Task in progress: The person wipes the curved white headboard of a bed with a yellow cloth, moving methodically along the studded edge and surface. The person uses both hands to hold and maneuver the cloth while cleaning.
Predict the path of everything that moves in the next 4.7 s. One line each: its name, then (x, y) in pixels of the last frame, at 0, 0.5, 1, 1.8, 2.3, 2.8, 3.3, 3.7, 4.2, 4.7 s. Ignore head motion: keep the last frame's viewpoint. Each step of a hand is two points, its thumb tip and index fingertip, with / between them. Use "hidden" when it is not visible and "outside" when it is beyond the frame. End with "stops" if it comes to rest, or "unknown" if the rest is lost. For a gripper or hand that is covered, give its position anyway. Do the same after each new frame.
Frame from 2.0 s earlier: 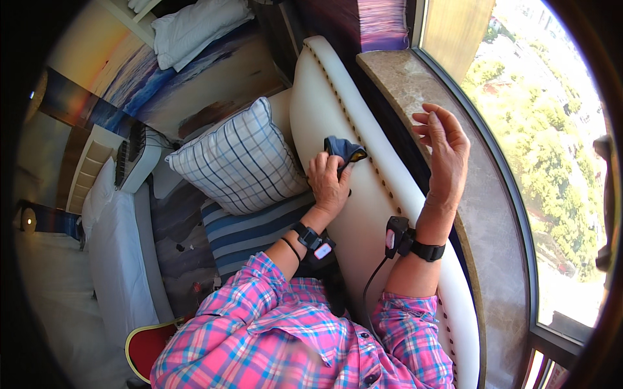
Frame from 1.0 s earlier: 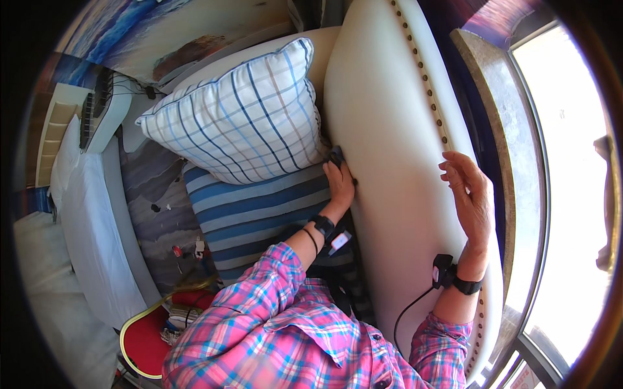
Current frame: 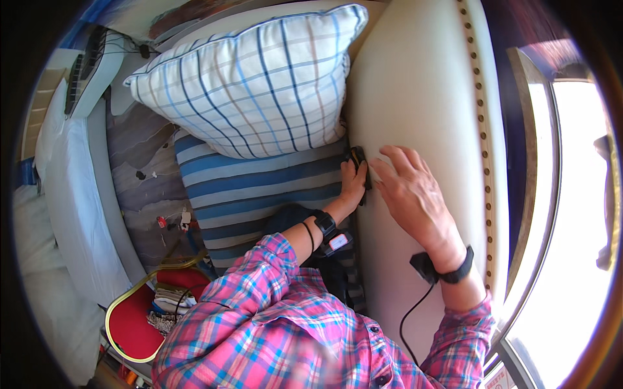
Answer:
grey and yellow cleaning cloth: (358, 160) (361, 181) (358, 147) (384, 126) (404, 144) (423, 156) (421, 124) (362, 62) (341, 94) (352, 57)
left hand: (363, 161)/(362, 159) (365, 190)/(365, 170) (366, 160)/(365, 146) (391, 152)/(388, 126) (411, 176)/(421, 147) (430, 203)/(450, 187) (435, 163)/(439, 131) (387, 99)/(375, 70) (352, 108)/(353, 100) (363, 90)/(354, 68)
right hand: (390, 178)/(382, 159) (372, 131)/(365, 119) (374, 128)/(369, 113) (425, 92)/(423, 78) (440, 87)/(435, 77) (493, 91)/(489, 81) (485, 91)/(481, 83) (479, 90)/(475, 83) (476, 90)/(472, 84) (472, 89)/(468, 84)

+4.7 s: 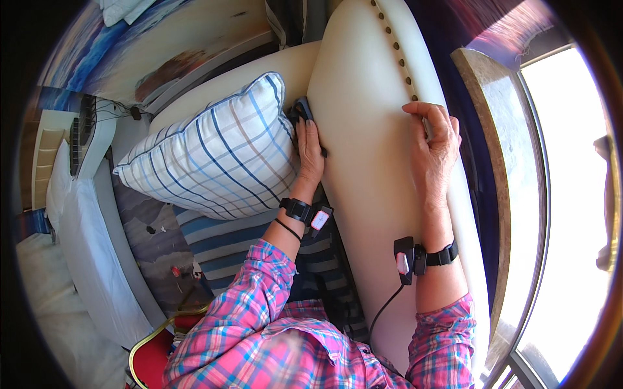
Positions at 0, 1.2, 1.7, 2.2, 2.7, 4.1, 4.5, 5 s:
grey and yellow cleaning cloth: (302, 110) (360, 65) (368, 66) (389, 174) (408, 174) (430, 125) (399, 83) (432, 256)
left hand: (319, 141)/(307, 120) (390, 103)/(384, 70) (391, 103)/(387, 65) (395, 216)/(409, 184) (415, 214)/(433, 195) (429, 160)/(438, 129) (422, 122)/(414, 81) (415, 289)/(442, 276)
right hand: (415, 118)/(409, 114) (434, 107)/(427, 101) (434, 107)/(427, 102) (456, 105)/(451, 97) (472, 102)/(465, 91) (498, 194)/(494, 187) (496, 195)/(493, 188) (490, 195)/(486, 185)

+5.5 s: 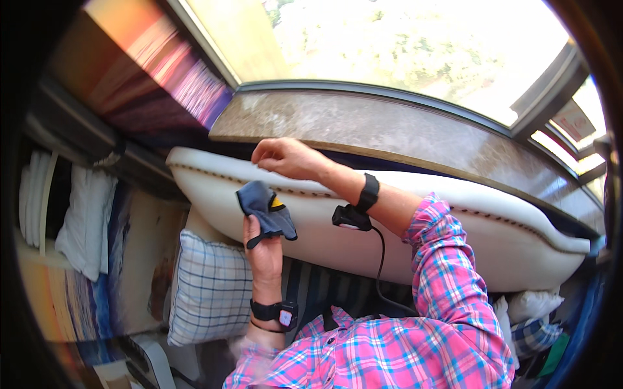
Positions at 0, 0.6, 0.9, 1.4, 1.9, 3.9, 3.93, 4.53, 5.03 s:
grey and yellow cleaning cloth: (267, 210) (451, 163) (486, 186) (474, 181) (472, 183) (456, 187) (440, 186) (376, 174) (517, 233)
left hand: (249, 217)/(254, 198) (413, 173)/(403, 139) (415, 172)/(402, 144) (403, 171)/(398, 157) (400, 170)/(396, 159) (406, 164)/(400, 163) (405, 164)/(400, 163) (362, 179)/(356, 164) (393, 190)/(381, 169)
right hand: (259, 166)/(255, 164) (459, 161)/(463, 153) (492, 185)/(498, 181) (474, 190)/(483, 180) (469, 197)/(478, 185) (461, 210)/(467, 196) (442, 211)/(445, 194) (377, 203)/(371, 185) (509, 233)/(519, 227)

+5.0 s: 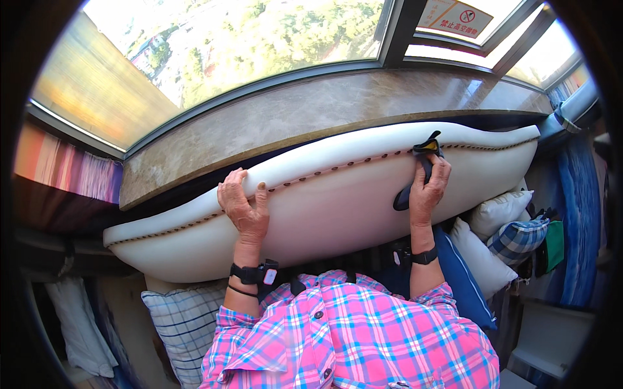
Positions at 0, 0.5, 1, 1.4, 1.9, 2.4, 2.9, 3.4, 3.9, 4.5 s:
grey and yellow cleaning cloth: (424, 158) (384, 164) (394, 164) (397, 168) (435, 80) (357, 99) (355, 89) (346, 97) (355, 105) (329, 99)
left hand: (264, 183)/(245, 169) (340, 164)/(328, 136) (338, 90)/(323, 77) (332, 100)/(328, 94) (299, 58)/(304, 65) (304, 75)/(303, 79) (309, 75)/(306, 81) (305, 71)/(301, 76) (308, 67)/(304, 71) (271, 153)/(243, 126)
right hand: (415, 162)/(424, 152) (379, 177)/(385, 164) (385, 174)/(395, 163) (387, 177)/(399, 166) (433, 69)/(438, 68) (366, 112)/(350, 93) (368, 113)/(355, 89) (369, 107)/(350, 101) (377, 117)/(364, 114) (355, 118)/(329, 106)

